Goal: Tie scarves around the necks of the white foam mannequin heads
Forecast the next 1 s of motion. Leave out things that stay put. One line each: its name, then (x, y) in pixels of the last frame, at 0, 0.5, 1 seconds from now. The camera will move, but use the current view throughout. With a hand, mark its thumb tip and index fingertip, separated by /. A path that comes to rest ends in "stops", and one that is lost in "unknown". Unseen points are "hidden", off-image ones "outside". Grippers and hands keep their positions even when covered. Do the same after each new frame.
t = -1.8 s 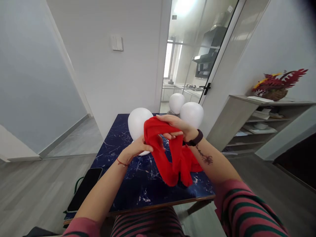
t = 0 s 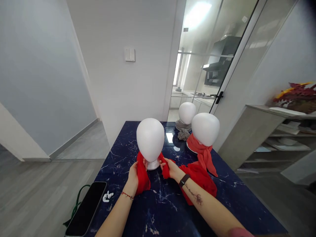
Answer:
bright red scarf: (192, 175) (187, 176) (184, 186)
left hand: (141, 162)/(143, 157) (147, 163)/(151, 158) (148, 164)/(152, 161)
right hand: (162, 158)/(161, 158) (158, 162)/(156, 164) (157, 205)/(155, 198)

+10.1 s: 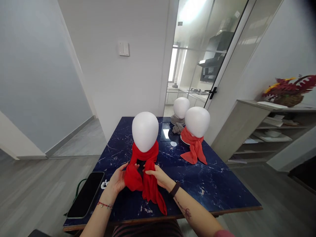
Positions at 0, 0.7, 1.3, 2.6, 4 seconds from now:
bright red scarf: (148, 170) (142, 171) (143, 165) (148, 162) (145, 162)
left hand: (131, 164)/(137, 164) (140, 174)/(145, 174) (128, 172)/(126, 169) (146, 164)/(153, 154) (143, 165)/(138, 162)
right hand: (146, 172)/(144, 167) (139, 165)/(138, 170) (138, 170)/(141, 165) (144, 163)/(145, 161) (149, 158)/(147, 162)

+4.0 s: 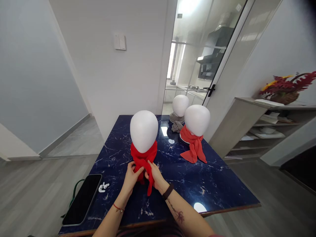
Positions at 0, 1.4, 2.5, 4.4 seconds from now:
left hand: (143, 166)/(137, 163) (138, 164)/(140, 167) (129, 152)/(128, 148) (165, 172)/(166, 159)
right hand: (148, 159)/(146, 163) (141, 178)/(144, 178) (159, 152)/(158, 149) unknown

